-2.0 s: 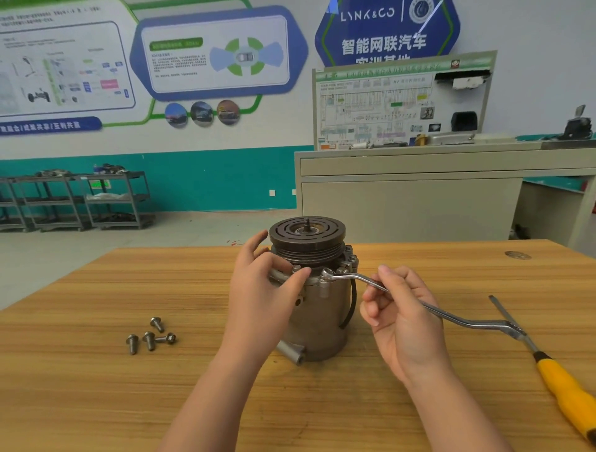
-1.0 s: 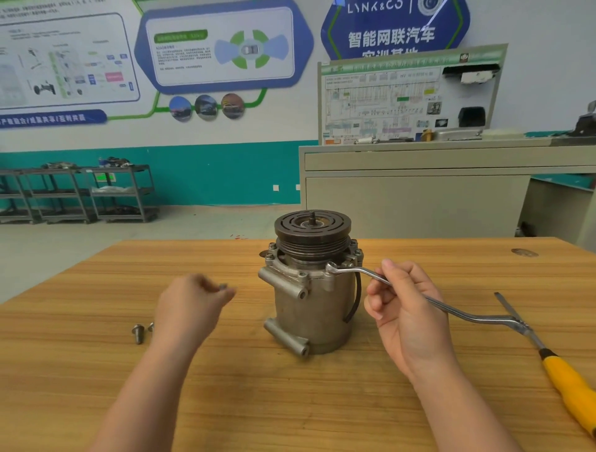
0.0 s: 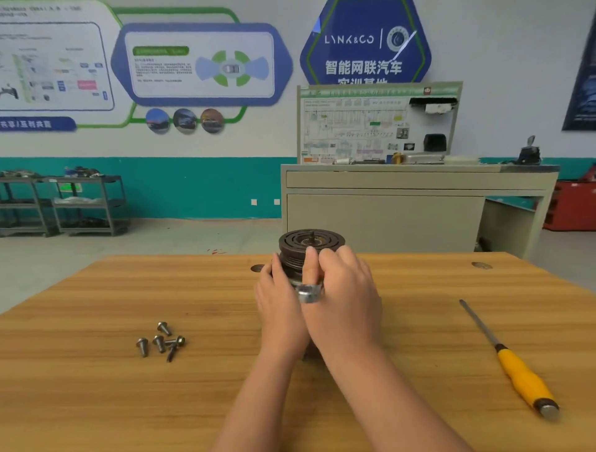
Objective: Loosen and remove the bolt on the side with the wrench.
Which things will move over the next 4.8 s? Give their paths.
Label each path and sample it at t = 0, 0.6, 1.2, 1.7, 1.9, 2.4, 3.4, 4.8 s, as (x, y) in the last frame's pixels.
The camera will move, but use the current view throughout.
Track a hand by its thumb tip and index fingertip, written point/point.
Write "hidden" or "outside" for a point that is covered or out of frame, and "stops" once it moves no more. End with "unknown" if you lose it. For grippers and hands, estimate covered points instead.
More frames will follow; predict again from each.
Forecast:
silver offset ring wrench: (310, 289) (378, 260) (414, 270) (334, 305) (411, 282) (428, 241) (423, 272) (432, 247)
metal compressor with pulley: (311, 280) (313, 291) (320, 286) (319, 279) (321, 279) stops
left hand: (314, 271)/(279, 250) (336, 286)/(262, 250) (351, 285)/(266, 253) (325, 276)/(283, 258) (350, 276)/(277, 249) (347, 286)/(286, 241) (342, 289)/(291, 240) (343, 288)/(292, 240)
right hand: (309, 250)/(312, 275) (362, 242)/(365, 252) (391, 243)/(370, 262) (316, 262)/(339, 284) (397, 244)/(374, 273) (413, 227)/(412, 231) (418, 254)/(392, 258) (403, 232)/(392, 243)

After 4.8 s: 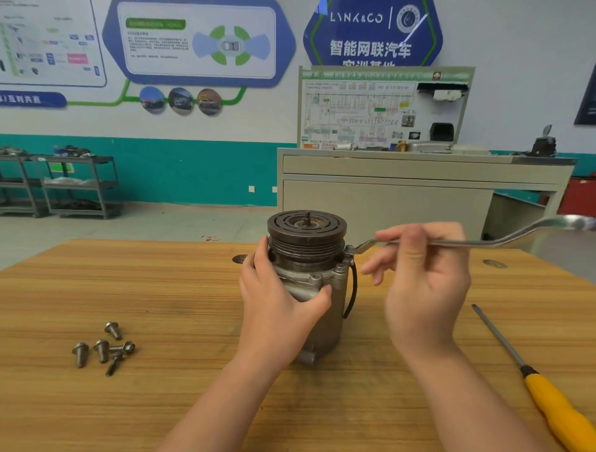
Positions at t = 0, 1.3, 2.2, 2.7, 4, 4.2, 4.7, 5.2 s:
silver offset ring wrench: (461, 243) (453, 240) (459, 232) (378, 310) (439, 240) (440, 246) (365, 292) (468, 247)
right hand: (419, 220)/(402, 235) (419, 216)/(409, 228) (432, 211)/(419, 224) (347, 266)/(338, 270) (428, 220)/(416, 227) (399, 228)/(390, 236) (341, 259)/(337, 261) (447, 219)/(431, 226)

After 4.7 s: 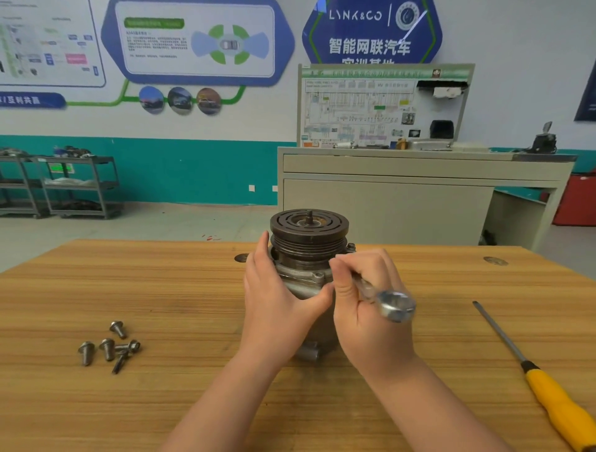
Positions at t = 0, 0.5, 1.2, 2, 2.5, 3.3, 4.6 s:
silver offset ring wrench: (368, 289) (469, 244) (412, 295) (398, 277) (441, 240) (426, 239) (434, 259)
left hand: (342, 284)/(270, 224) (334, 287)/(272, 224) (333, 288)/(271, 227) (334, 287)/(274, 226) (332, 293)/(272, 220) (329, 292)/(266, 217) (330, 289)/(264, 222)
right hand: (344, 257)/(340, 259) (448, 217)/(432, 223) (381, 251)/(365, 261) (357, 251)/(355, 256) (433, 219)/(414, 231) (428, 218)/(412, 230) (425, 240)/(413, 244)

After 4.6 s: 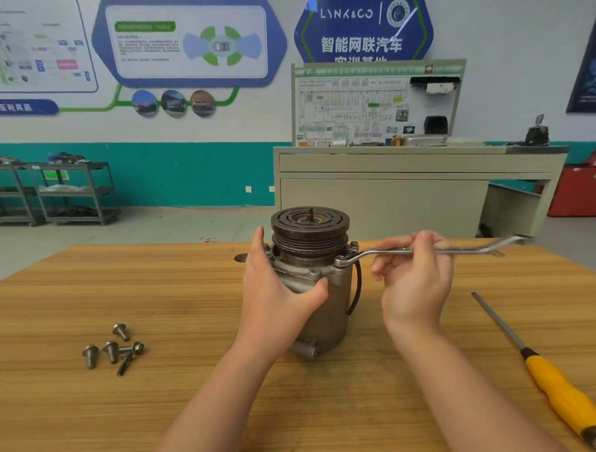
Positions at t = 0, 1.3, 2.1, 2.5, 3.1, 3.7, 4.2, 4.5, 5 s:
silver offset ring wrench: (433, 251) (463, 231) (433, 291) (462, 224) (384, 281) (435, 241) (442, 254) (446, 228) (381, 300)
right hand: (423, 232)/(412, 237) (449, 209)/(437, 215) (391, 248)/(369, 257) (449, 202)/(429, 215) (351, 252)/(349, 257) (397, 217)/(391, 232) (429, 232)/(408, 240) (428, 204)/(413, 218) (349, 260)/(343, 262)

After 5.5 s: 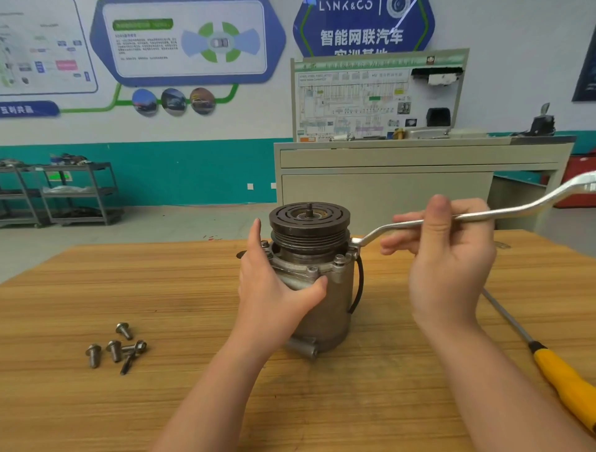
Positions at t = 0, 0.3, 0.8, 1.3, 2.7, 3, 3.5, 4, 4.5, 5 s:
silver offset ring wrench: (470, 217) (421, 251) (450, 248) (428, 250) (388, 259) (353, 277) (437, 231) (373, 283) (407, 245) (441, 235)
left hand: (329, 280)/(260, 213) (335, 277)/(253, 217) (336, 281)/(260, 217) (335, 280)/(256, 217) (337, 279)/(259, 219) (333, 267)/(259, 216) (334, 280)/(263, 216) (344, 272)/(262, 216) (335, 280)/(263, 218) (334, 279)/(261, 218)
right hand: (445, 192)/(435, 207) (375, 234)/(367, 244) (443, 221)/(416, 232) (379, 228)/(377, 237) (341, 237)/(352, 240) (323, 254)/(339, 250) (429, 211)/(416, 216) (337, 254)/(342, 253) (403, 226)/(394, 228) (395, 218)/(396, 224)

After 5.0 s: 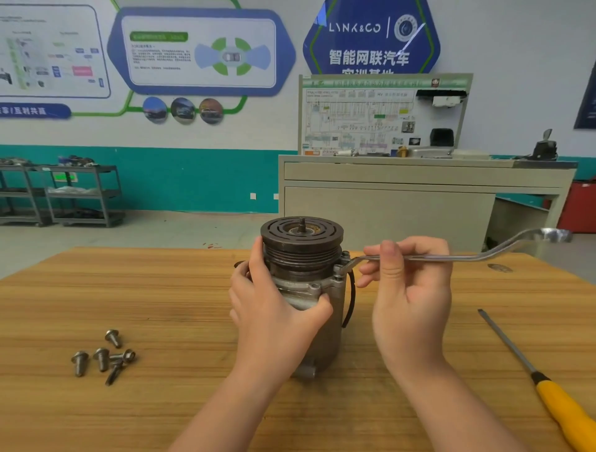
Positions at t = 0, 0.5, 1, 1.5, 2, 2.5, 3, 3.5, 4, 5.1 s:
silver offset ring wrench: (442, 258) (443, 270) (438, 255) (436, 254) (439, 257) (411, 256) (392, 284) (452, 236) (398, 290) (442, 282)
right hand: (396, 238)/(396, 244) (421, 246)/(415, 250) (381, 239)/(379, 248) (415, 235)/(400, 244) (392, 233)/(387, 249) (414, 238)/(402, 240) (349, 257)/(347, 260) (434, 216)/(420, 226) (352, 260)/(351, 262) (397, 247)/(382, 256)

